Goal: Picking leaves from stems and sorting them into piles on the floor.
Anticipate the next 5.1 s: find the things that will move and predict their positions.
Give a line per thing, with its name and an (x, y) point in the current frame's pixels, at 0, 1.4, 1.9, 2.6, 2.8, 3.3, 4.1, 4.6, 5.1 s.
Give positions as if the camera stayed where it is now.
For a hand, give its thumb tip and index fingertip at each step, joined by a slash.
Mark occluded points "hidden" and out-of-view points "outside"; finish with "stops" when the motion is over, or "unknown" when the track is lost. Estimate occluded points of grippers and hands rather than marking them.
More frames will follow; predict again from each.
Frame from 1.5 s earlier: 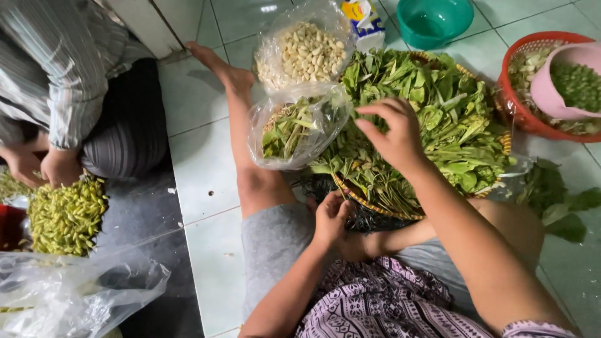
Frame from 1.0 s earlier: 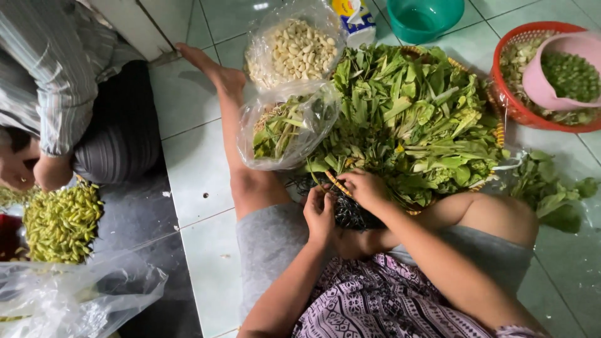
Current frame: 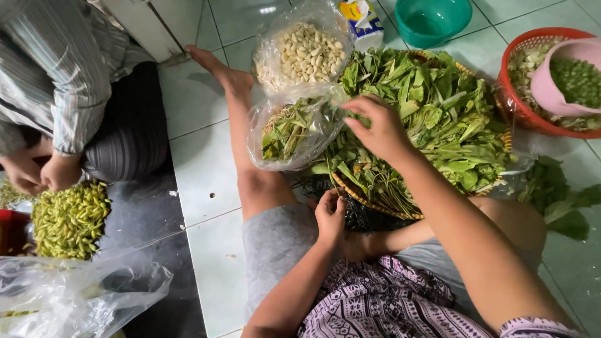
bunch of thin leafy herb stems: (340, 186) (364, 188) (364, 186) (374, 179) (370, 179) (370, 182) stops
left hand: (343, 198)/(344, 190) (358, 202)/(358, 196) (357, 204)/(358, 197) (384, 199)/(386, 193) (375, 197)/(379, 199) (369, 201)/(367, 195) (361, 197)/(363, 198) (375, 205)/(374, 202) (374, 205)/(372, 204)
right hand: (346, 117)/(341, 106) (389, 205)/(396, 203) (402, 186)/(406, 183) (389, 201)/(391, 199) (382, 208)/(382, 204) (371, 205)/(374, 205) (373, 204)/(373, 204) (374, 200)/(377, 196) (374, 203)/(375, 203)

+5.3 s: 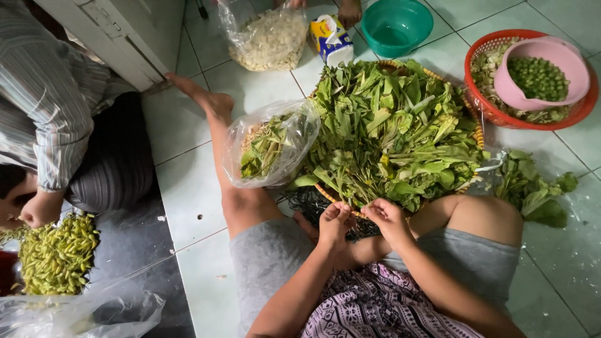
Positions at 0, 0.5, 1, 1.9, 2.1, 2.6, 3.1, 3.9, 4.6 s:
sprig with a yellow leaf: (383, 161) (383, 161) (383, 161) (378, 166) (379, 157) (267, 153) (269, 159) stops
left hand: (347, 205)/(347, 206) (358, 210)/(353, 207) (363, 214)/(357, 212) (357, 208)/(357, 209) (362, 214)/(363, 215) (357, 213)/(358, 215) (345, 205)/(345, 203) (348, 211)/(344, 209) (347, 210)/(344, 207)
right hand: (363, 207)/(364, 209) (388, 189)/(393, 184) (363, 195)/(367, 189) (356, 197)/(358, 196) (366, 175)/(366, 176) (284, 119)/(290, 124) (325, 135)/(332, 126) (380, 193)/(384, 193) (381, 187)/(383, 186)

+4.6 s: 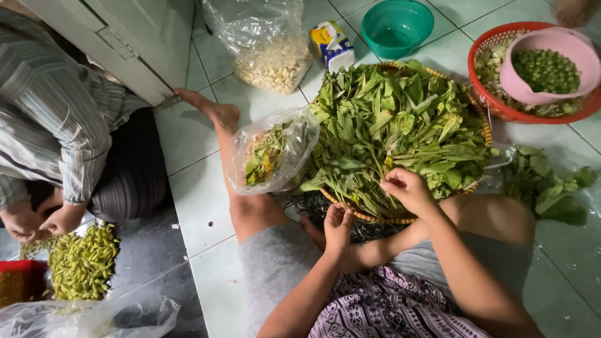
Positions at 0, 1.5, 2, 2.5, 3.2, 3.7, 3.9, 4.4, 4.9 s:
long stem with pale yellowish leaves: hidden hidden hidden hidden hidden (407, 184) (396, 190) (389, 166) (391, 142)
right hand: (382, 184)/(384, 184) (378, 187)/(377, 181) (381, 192)/(384, 187) (388, 196)/(389, 185) (404, 186)/(403, 184) (401, 210)/(406, 210) (402, 195)/(402, 193) (411, 173)/(413, 166) (440, 150)/(439, 140)

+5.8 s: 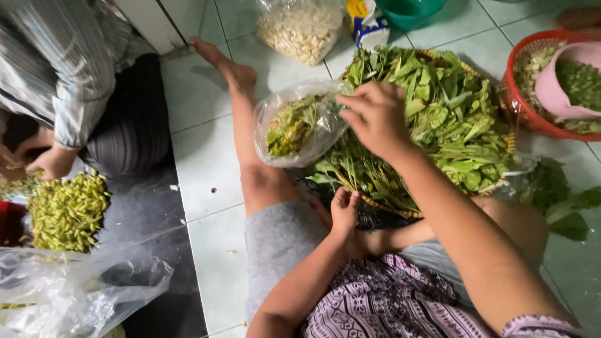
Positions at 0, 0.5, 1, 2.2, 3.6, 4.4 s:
bunch of thin leafy herb stems: (345, 177) (348, 181) (362, 178) (363, 179) (360, 177) (367, 180)
left hand: (357, 192)/(356, 192) (356, 195)/(357, 193) (376, 198)/(374, 196) (369, 194)/(368, 193) (369, 195)/(367, 187) (373, 197)/(370, 183)
right hand: (342, 108)/(337, 97) (408, 208)/(409, 210) (427, 178)/(427, 178) (377, 198)/(377, 193) (439, 138)/(436, 149) (397, 192)/(394, 187)

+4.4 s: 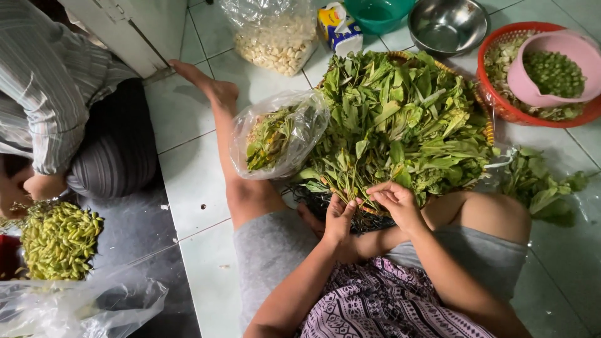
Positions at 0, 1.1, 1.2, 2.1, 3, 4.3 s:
left hand: (353, 199)/(349, 186) (345, 199)/(348, 195) (344, 200)/(347, 195) (336, 200)/(339, 197) (358, 202)/(355, 194) (349, 202)/(350, 197)
right hand: (373, 193)/(371, 188) (355, 207)/(357, 204) (355, 210)/(357, 204) (351, 211)/(356, 211) (360, 207)/(361, 204) (517, 150)/(511, 150)

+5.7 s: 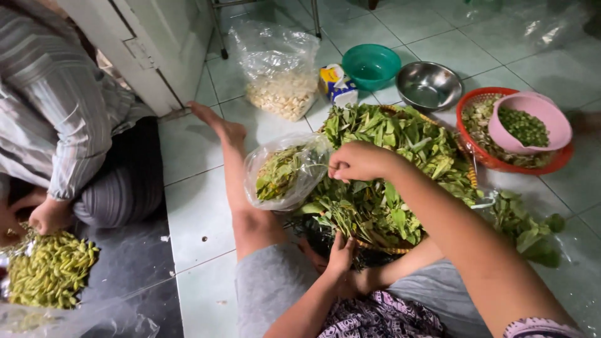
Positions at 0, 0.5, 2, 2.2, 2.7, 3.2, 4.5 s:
bunch of thin leafy herb stems: (342, 222) (327, 213) (328, 217) (330, 215) (359, 210) (366, 209) (357, 220)
long thin green stalk: (310, 166) (304, 148) stops
left hand: (352, 235)/(352, 232) (340, 228)/(335, 217) (342, 226)/(342, 227) (342, 225)/(341, 225) (364, 232)/(357, 215) (374, 243)/(365, 215) (361, 237)/(361, 234)
right hand: (337, 178)/(340, 179) (328, 163)/(327, 162) (368, 236)/(367, 240) (378, 222)/(376, 226) (360, 226)/(359, 228) (359, 226)/(361, 229) (356, 235)/(360, 238)

